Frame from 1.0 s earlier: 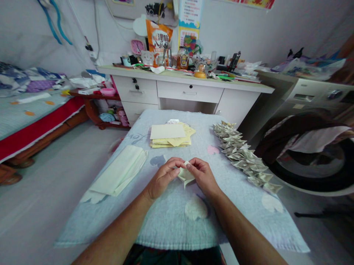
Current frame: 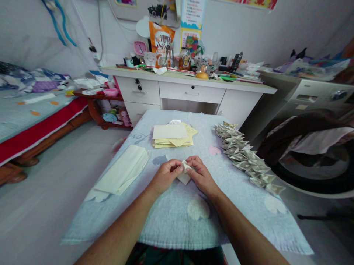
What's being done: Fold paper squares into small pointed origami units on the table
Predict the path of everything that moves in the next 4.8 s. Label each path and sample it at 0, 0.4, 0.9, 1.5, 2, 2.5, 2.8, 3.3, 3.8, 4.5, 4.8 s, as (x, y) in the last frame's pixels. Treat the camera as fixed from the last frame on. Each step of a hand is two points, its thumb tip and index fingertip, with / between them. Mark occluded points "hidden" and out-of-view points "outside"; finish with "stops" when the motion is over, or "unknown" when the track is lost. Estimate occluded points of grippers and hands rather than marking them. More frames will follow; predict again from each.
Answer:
small folded cream paper square: (185, 174) (184, 175) (183, 176) (181, 176) (181, 176) (183, 176) (183, 176) (182, 179) (183, 181) (184, 180) (184, 178)

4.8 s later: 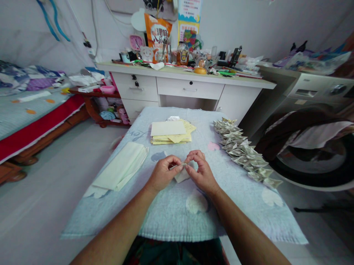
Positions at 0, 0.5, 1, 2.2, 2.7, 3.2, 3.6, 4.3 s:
small folded cream paper square: (182, 173) (183, 172) (179, 170) (177, 173) (178, 169) (185, 173) (184, 168) (180, 165)
left hand: (183, 166)/(180, 168) (184, 167)/(180, 168) (180, 163)/(178, 155) (179, 161)/(177, 165) (176, 157)/(173, 160) (183, 167)/(181, 169) (181, 163)/(179, 166) (180, 161)/(180, 164)
right hand: (186, 166)/(186, 165) (188, 163)/(186, 167) (182, 166)/(184, 170) (182, 166)/(184, 171) (182, 167)/(185, 168) (184, 165)/(187, 166) (189, 159)/(188, 161) (187, 163)/(189, 167)

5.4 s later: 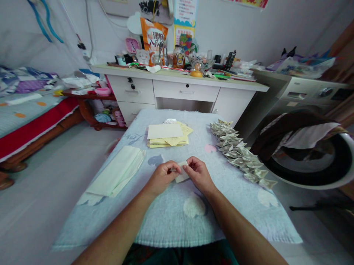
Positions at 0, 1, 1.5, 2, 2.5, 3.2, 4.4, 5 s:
small folded cream paper square: (182, 172) (182, 179) (181, 183) (181, 184) (180, 186) (178, 178) (175, 166) (176, 168)
left hand: (180, 173)/(180, 175) (184, 182)/(180, 176) (183, 186)/(179, 179) (182, 186)/(180, 179) (182, 188)/(184, 180) (179, 178)/(179, 176) (176, 170)/(174, 156) (177, 172)/(175, 158)
right hand: (183, 166)/(187, 168) (186, 170)/(184, 173) (185, 175)/(183, 176) (186, 176)/(183, 175) (185, 176)/(183, 176) (183, 170)/(186, 173) (182, 170)/(185, 162) (185, 168)/(185, 169)

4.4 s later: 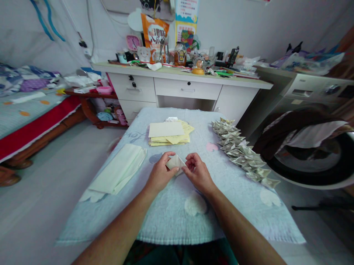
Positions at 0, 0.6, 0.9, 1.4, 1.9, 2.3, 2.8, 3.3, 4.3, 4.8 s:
small folded cream paper square: (176, 164) (177, 167) (179, 167) (180, 168) (181, 168) (181, 168) (178, 167) (179, 169) stops
left hand: (177, 168)/(175, 155) (178, 171)/(176, 156) (180, 173)/(182, 172) (180, 172)/(185, 169) (179, 173)/(185, 169) (181, 176)/(185, 170) (179, 176)/(173, 166) (172, 179)/(180, 171) (179, 173)/(178, 172) (176, 171)/(175, 172)
right hand: (183, 168)/(186, 160) (186, 166)/(187, 167) (187, 167)/(185, 165) (187, 168)/(180, 162) (191, 184)/(186, 170) (190, 169)/(185, 170) (183, 168)/(180, 161) (184, 169)/(181, 162) (185, 170)/(183, 171) (184, 170)/(181, 170)

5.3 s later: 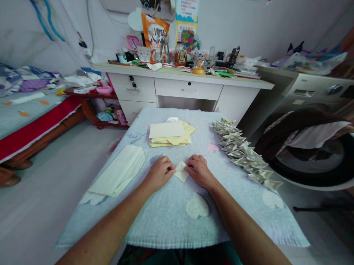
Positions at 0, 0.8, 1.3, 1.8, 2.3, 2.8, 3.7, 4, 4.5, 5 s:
left hand: (174, 171)/(174, 172) (173, 169)/(173, 172) (173, 169)/(171, 171) (172, 168)/(178, 165) (180, 177)/(185, 172) stops
right hand: (185, 167)/(185, 169) (185, 165)/(188, 168) (185, 165)/(188, 167) (185, 165)/(188, 167) (192, 165)/(191, 167) (190, 167)/(192, 168) (191, 166)/(192, 168) (191, 166)/(192, 168) (192, 166)/(192, 168) (192, 165)/(189, 163)

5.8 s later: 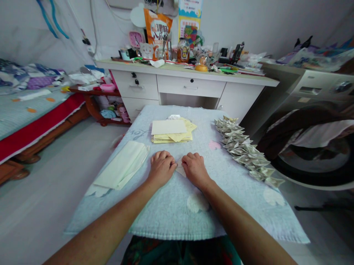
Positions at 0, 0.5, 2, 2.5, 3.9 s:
small folded cream paper square: (181, 168) (180, 167) (183, 167) (183, 167) (178, 160)
left hand: (176, 165)/(174, 166) (171, 162)/(171, 160) (174, 171)/(175, 173) (175, 170)/(186, 157) (173, 158)/(172, 159)
right hand: (183, 163)/(183, 164) (179, 166)/(183, 164) (183, 165)/(188, 157) (183, 163)/(191, 156) (181, 165)/(182, 161)

